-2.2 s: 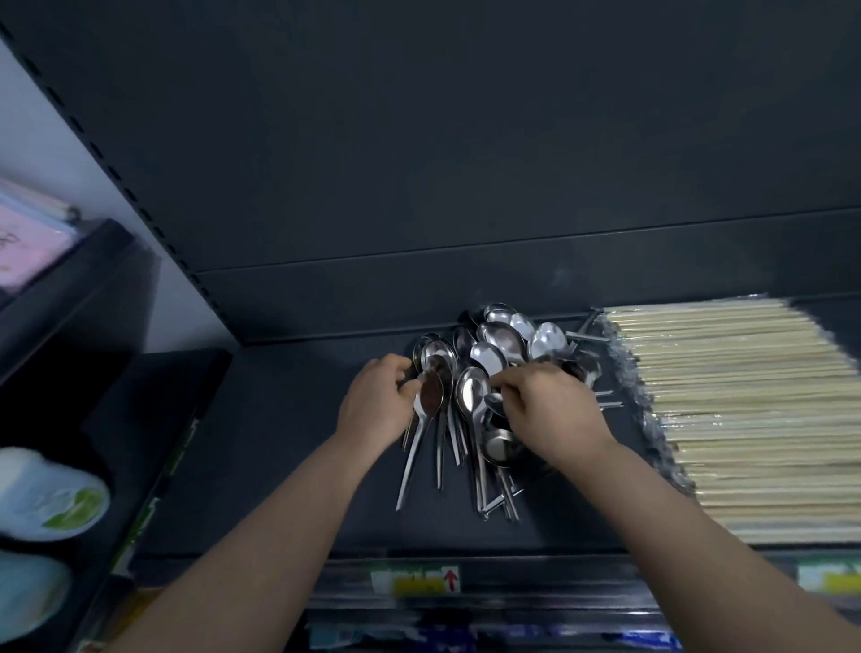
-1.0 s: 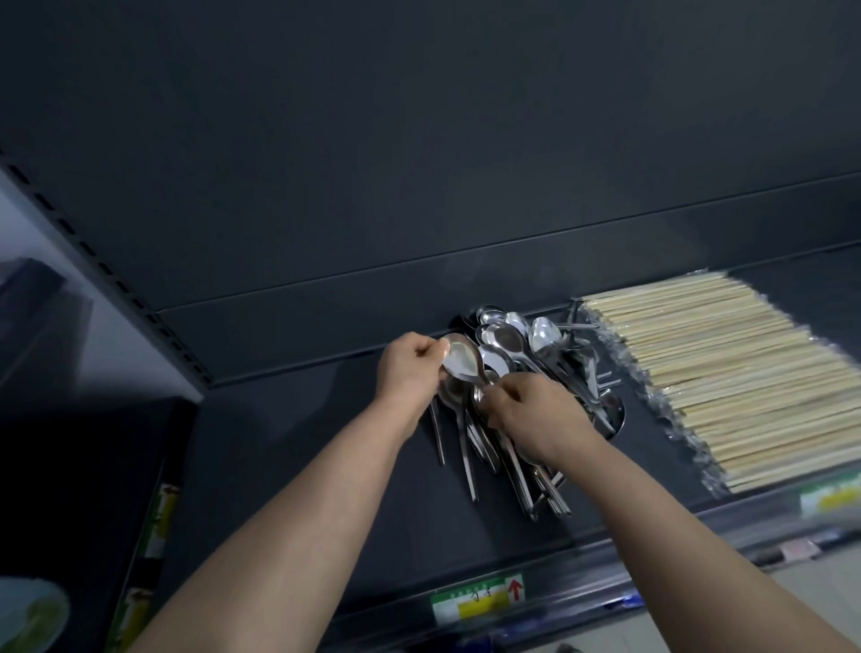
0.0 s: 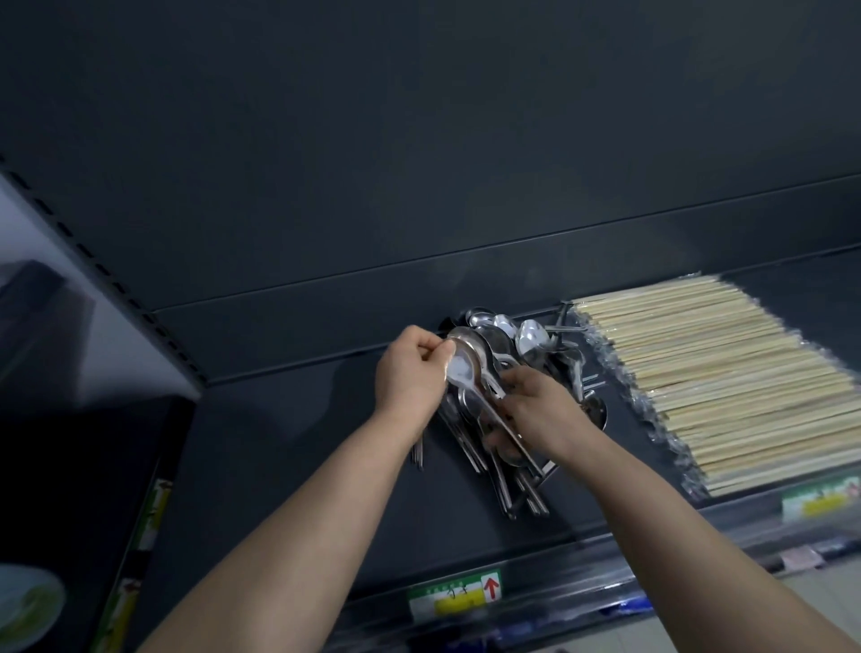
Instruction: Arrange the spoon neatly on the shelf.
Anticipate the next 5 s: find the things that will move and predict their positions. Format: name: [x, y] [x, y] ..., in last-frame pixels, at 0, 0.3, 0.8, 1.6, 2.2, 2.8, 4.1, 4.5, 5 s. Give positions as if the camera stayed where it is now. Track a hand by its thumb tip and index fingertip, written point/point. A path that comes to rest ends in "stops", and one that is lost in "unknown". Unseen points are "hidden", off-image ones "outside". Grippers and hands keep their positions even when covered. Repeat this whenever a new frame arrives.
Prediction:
stack of steel spoons: [487, 384] [531, 384] [509, 371] [545, 381] [426, 403] [387, 431] [314, 402] [302, 403] [302, 403]
left hand: [447, 340]/[443, 348] [478, 339]/[464, 352] [419, 366]/[423, 380] [460, 390]/[448, 410] [383, 372]/[385, 381] [333, 410]/[341, 406] [260, 403]/[241, 384] [390, 397]/[391, 389] [479, 361]/[463, 353]
right hand: [502, 398]/[488, 387] [546, 381]/[534, 374] [520, 376]/[511, 362] [551, 385]/[546, 371] [438, 400]/[426, 396] [377, 440]/[384, 437] [337, 403]/[320, 374] [454, 416]/[439, 395] [553, 391]/[539, 377]

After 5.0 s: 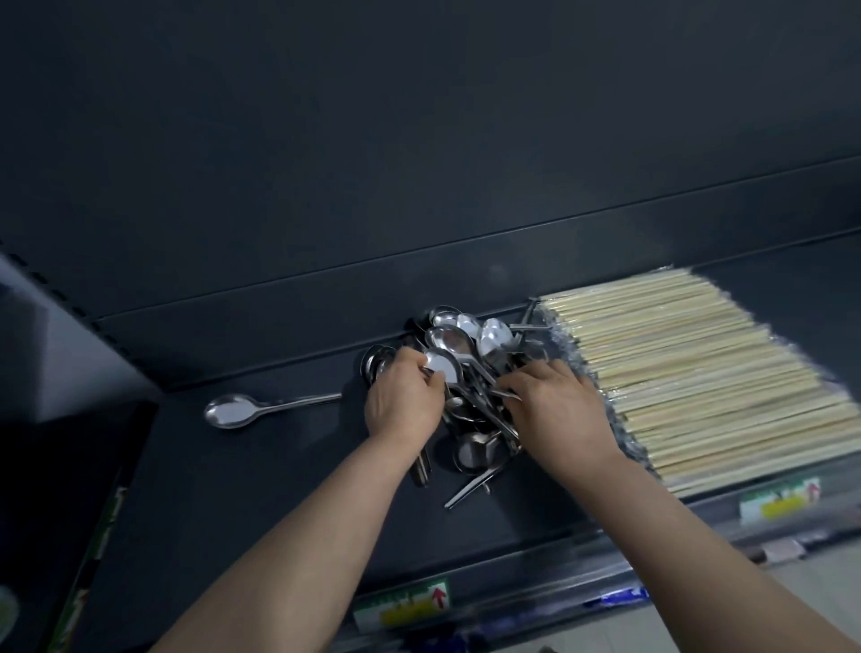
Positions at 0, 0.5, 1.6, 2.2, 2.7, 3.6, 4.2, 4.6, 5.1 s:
stack of steel spoons: hidden [439, 406] [454, 358] [455, 364] [465, 361] [325, 422] [247, 425] [261, 424] [261, 424]
left hand: [435, 363]/[422, 355] [410, 368]/[414, 373] [376, 361]/[370, 370] [381, 350]/[382, 355] [387, 358]/[391, 359] [278, 409]/[279, 415] [208, 417]/[200, 416] [277, 404]/[277, 394] [381, 359]/[360, 346]
right hand: [508, 393]/[496, 379] [495, 393]/[482, 393] [465, 370]/[455, 347] [456, 372]/[447, 370] [466, 360]/[462, 376] [344, 423]/[340, 413] [303, 414]/[284, 402] [344, 414]/[327, 398] [460, 405]/[447, 393]

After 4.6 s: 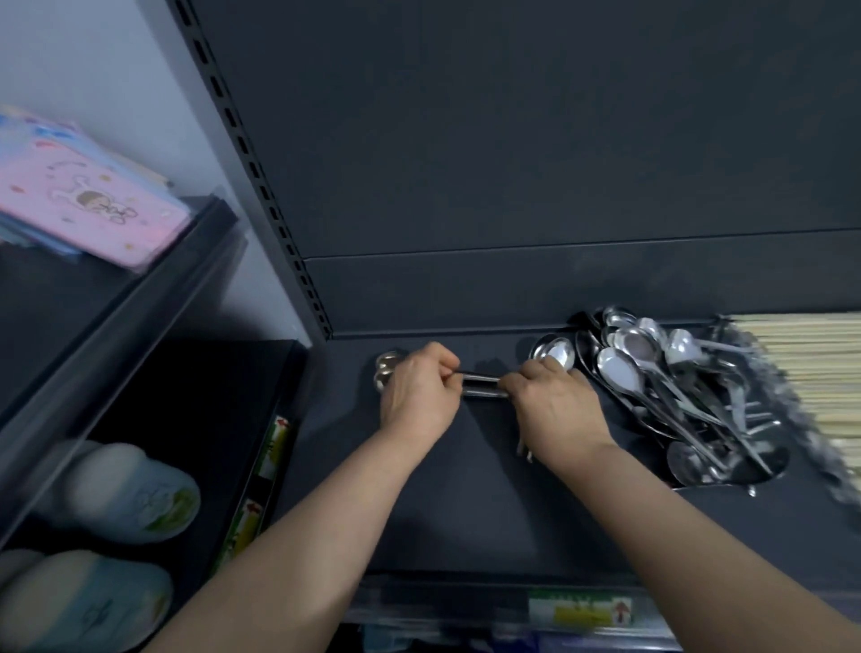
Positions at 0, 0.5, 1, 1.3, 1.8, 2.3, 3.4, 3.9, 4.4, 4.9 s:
stack of steel spoons: [549, 361] [549, 378] [589, 387] [690, 392] [798, 418] [777, 407] [480, 402] [429, 398] [446, 398] [446, 398]
left hand: [454, 372]/[455, 362] [557, 348]/[532, 332] [560, 365]/[563, 379] [636, 373]/[633, 379] [654, 374]/[629, 387] [603, 359]/[604, 361] [422, 387]/[435, 388] [386, 388]/[375, 381] [450, 370]/[448, 359] [649, 387]/[634, 400]
right hand: [523, 397]/[502, 376] [652, 415]/[635, 399] [593, 386]/[585, 385] [695, 392]/[678, 397] [808, 432]/[770, 420] [772, 419]/[741, 392] [533, 414]/[499, 399] [475, 398]/[455, 382] [534, 427]/[519, 412] [754, 414]/[710, 387]

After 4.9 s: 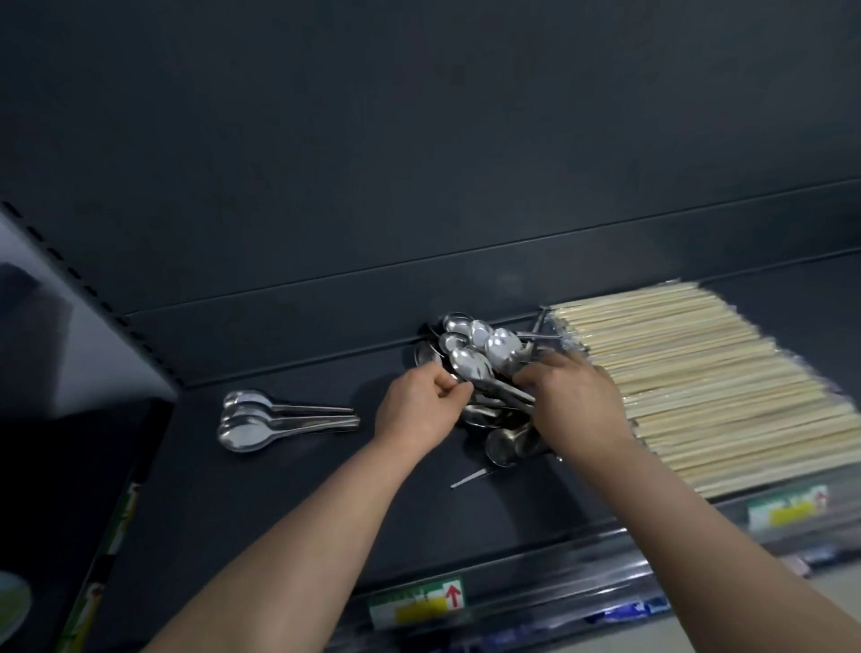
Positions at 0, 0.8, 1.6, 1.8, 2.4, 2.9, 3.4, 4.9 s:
stack of steel spoons: [495, 382] [502, 383] [519, 366] [493, 370] [453, 395] [389, 407] [296, 440] [280, 444]
left hand: [466, 383]/[454, 397] [445, 353]/[460, 353] [420, 398]/[434, 409] [388, 390]/[404, 395] [402, 348]/[414, 346] [349, 384]/[354, 383] [256, 443]/[255, 443] [527, 343]/[505, 358]
right hand: [544, 390]/[514, 373] [556, 387]/[539, 386] [544, 383]/[519, 355] [514, 383]/[490, 354] [460, 385]/[439, 396] [399, 417]/[385, 415] [317, 434]/[320, 426] [573, 366]/[553, 353]

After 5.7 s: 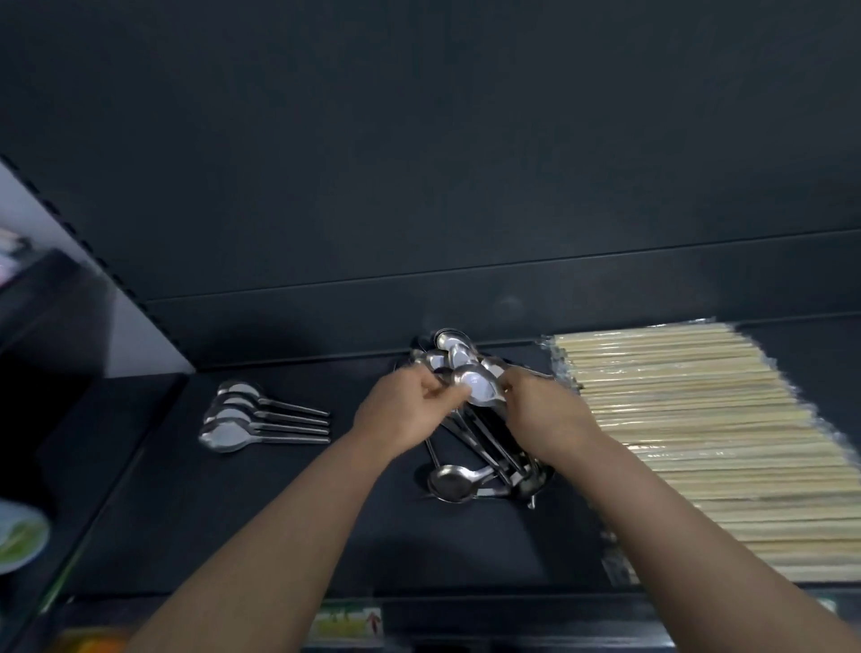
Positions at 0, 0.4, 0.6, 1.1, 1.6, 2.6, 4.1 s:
stack of steel spoons: [502, 396] [491, 411] [451, 408] [433, 418] [568, 405] [531, 389] [243, 440]
left hand: [474, 387]/[446, 402] [415, 439]/[422, 441] [364, 386]/[375, 394] [408, 370]/[409, 367] [471, 358]/[463, 352] [426, 369]/[424, 376] [203, 423]/[186, 416]
right hand: [509, 399]/[496, 384] [498, 417]/[481, 391] [460, 407]/[444, 383] [426, 416]/[418, 423] [563, 417]/[553, 396] [530, 395]/[512, 392] [296, 470]/[278, 455]

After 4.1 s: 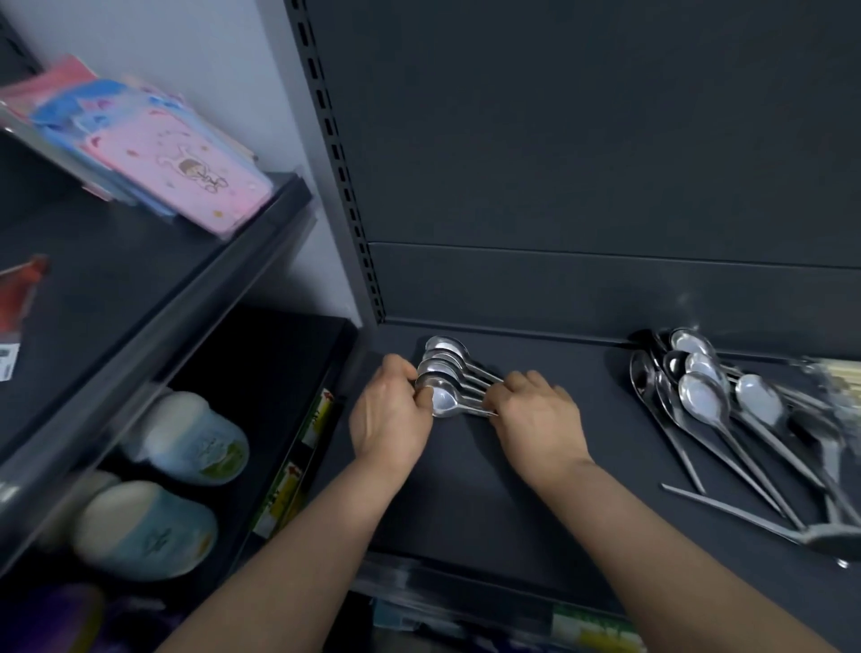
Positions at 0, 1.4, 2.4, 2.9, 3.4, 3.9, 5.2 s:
stack of steel spoons: hidden [847, 494] [808, 394] [822, 405] [772, 398] [768, 406] [466, 421]
left hand: [426, 383]/[409, 371] [855, 459]/[853, 468] [657, 369]/[653, 371] [698, 371]/[685, 365] [712, 344]/[708, 349] [624, 366]/[629, 379] [440, 389]/[430, 368]
right hand: [515, 451]/[504, 432] outside [801, 424]/[772, 393] [805, 400]/[805, 418] [754, 398]/[747, 408] [752, 405]/[740, 409] [512, 439]/[495, 423]

